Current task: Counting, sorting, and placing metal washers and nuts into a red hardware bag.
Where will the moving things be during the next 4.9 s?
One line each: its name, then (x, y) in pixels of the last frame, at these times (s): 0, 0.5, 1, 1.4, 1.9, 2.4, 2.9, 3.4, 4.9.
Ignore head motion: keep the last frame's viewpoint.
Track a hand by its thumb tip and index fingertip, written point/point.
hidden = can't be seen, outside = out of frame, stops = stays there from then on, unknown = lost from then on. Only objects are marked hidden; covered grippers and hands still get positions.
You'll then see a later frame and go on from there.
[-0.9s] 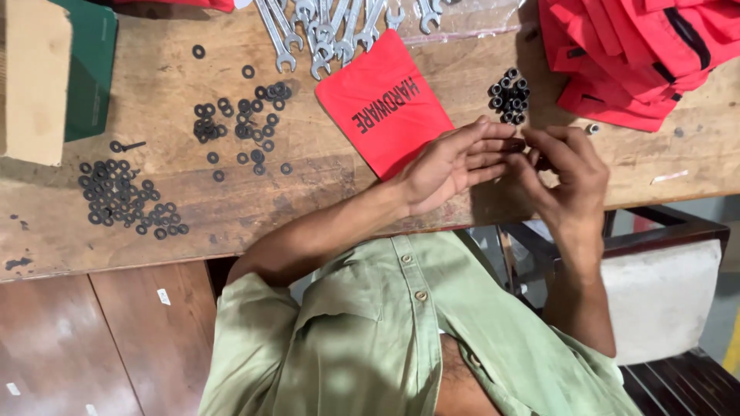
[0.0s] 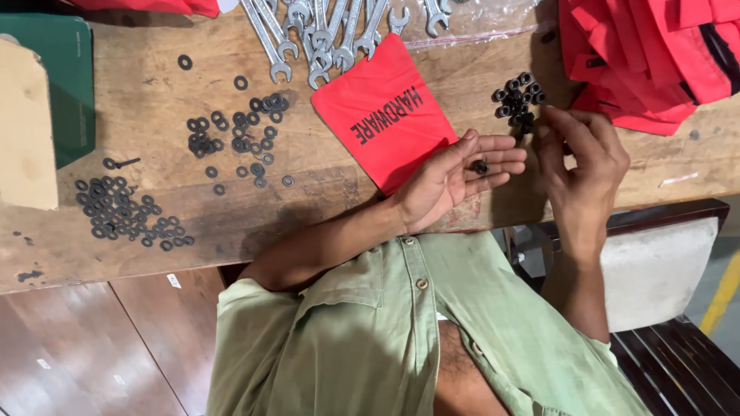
black metal nut: (480, 168) (467, 174) (468, 172) (468, 170) (469, 169) (465, 170) (466, 170) (465, 168) (471, 180)
black metal nut: hidden (480, 171) (482, 168) (483, 163) (480, 153) (475, 155) (476, 153) (475, 152) (483, 165)
black metal nut: hidden (523, 133) (550, 129) (521, 144) (485, 163) (480, 165) (481, 163) (481, 161) (488, 175)
pair of black metal nuts: hidden hidden hidden hidden (532, 92) (531, 106) (530, 120) (496, 146) (503, 163)
left hand: (466, 132)/(512, 143) (465, 131)/(512, 146) (463, 128)/(509, 139) (455, 121)/(510, 136) (457, 118)/(513, 133) (452, 121)/(506, 135) (452, 120)/(506, 134) (448, 120)/(505, 129) (463, 133)/(512, 149)
right hand: (547, 129)/(549, 114) (534, 146)/(532, 110) (550, 139)/(547, 119) (505, 173)/(499, 149) (564, 134)/(559, 118) (527, 105)/(523, 74) (533, 128)/(537, 104) (540, 126)/(547, 118) (537, 99)/(539, 75)

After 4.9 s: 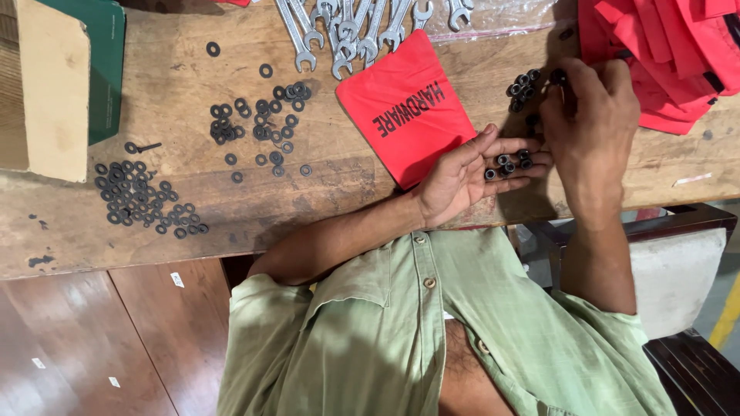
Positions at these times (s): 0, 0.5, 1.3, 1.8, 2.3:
black metal nut: (503, 159) (502, 157) (512, 146) hidden hidden
black metal nut: (508, 170) (507, 167) (522, 157) hidden hidden
pair of black metal nuts: (524, 158) (523, 156) (539, 140) hidden hidden
left hand: (485, 126)/(533, 144) (482, 121)/(526, 132) (487, 122)/(548, 123) (462, 168)/(483, 162) (361, 178)/(372, 127)
right hand: (561, 94)/(565, 69) (560, 106)/(565, 85) (609, 160)/(642, 132) (515, 125)/(498, 138) (538, 135)/(453, 123)

